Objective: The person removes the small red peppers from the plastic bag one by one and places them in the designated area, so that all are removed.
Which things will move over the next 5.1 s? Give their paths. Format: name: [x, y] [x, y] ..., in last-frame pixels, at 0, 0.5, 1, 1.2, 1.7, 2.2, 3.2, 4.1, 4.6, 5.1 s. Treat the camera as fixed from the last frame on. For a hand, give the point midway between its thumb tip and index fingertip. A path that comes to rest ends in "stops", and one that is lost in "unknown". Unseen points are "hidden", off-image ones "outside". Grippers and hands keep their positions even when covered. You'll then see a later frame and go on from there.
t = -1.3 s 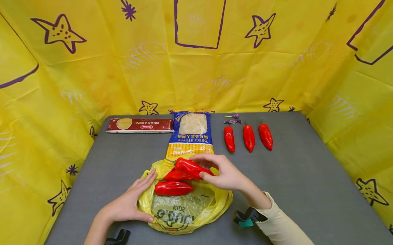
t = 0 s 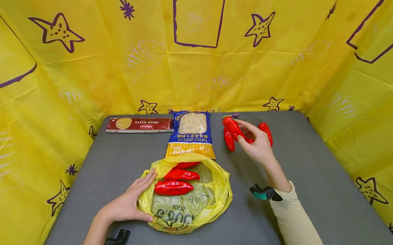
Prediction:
small red pepper: [235, 130] [251, 126] [270, 127] [279, 129] [279, 132] stops
right hand: [236, 129] [253, 123] [273, 122] [281, 125] [283, 128] [283, 127] [282, 122] [222, 139] [182, 165] [164, 183]

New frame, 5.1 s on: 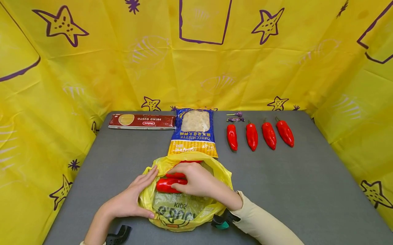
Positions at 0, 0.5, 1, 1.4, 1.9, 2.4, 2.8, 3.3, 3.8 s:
small red pepper: [172, 185] [170, 185] [170, 191] [170, 193] [170, 193] [172, 192] [178, 190] [186, 179] [194, 165]
right hand: [166, 181] [162, 186] [163, 194] [162, 195] [162, 196] [163, 193] [168, 190] [177, 176] [186, 160]

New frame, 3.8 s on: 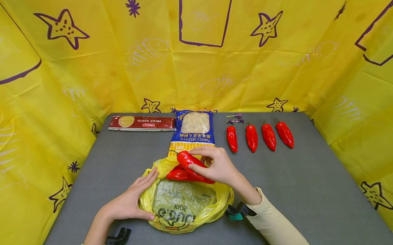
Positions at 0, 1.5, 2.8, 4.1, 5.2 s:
small red pepper: [194, 167] [244, 157] stops
right hand: [186, 162] [243, 149] [247, 153] [240, 146] [179, 166]

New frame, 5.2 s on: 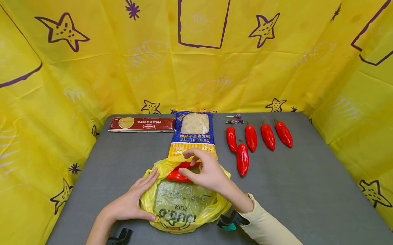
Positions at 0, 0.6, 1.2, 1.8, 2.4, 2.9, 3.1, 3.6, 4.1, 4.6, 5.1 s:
small red pepper: [180, 176] [181, 175] [180, 180] [179, 181] [184, 181] [193, 180] [198, 178] [214, 166] [241, 151] [258, 152] [265, 156]
right hand: [179, 165] [174, 175] [174, 179] [173, 181] [177, 181] [186, 180] [190, 178] [209, 162] [238, 146] [257, 146] [265, 149]

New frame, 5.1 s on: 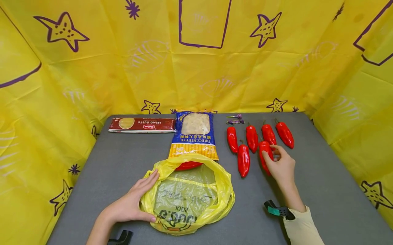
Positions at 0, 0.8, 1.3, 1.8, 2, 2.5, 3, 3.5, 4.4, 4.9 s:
right hand: [266, 150] [268, 153] [269, 153] [270, 152] [270, 152] [268, 150] [252, 148] [220, 147] [176, 174] [181, 169]

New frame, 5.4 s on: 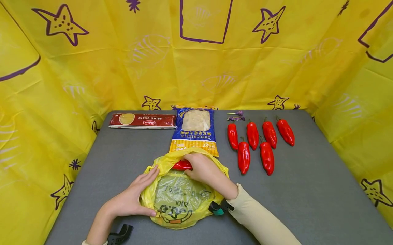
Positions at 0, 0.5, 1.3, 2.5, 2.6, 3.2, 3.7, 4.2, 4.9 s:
small red pepper: [183, 165] [182, 166] [187, 170] [206, 161] [208, 159] [237, 147] [262, 146] [282, 152] [287, 155]
right hand: [180, 167] [180, 167] [187, 173] [206, 164] [209, 161] [238, 151] [264, 150] [285, 151] [290, 155]

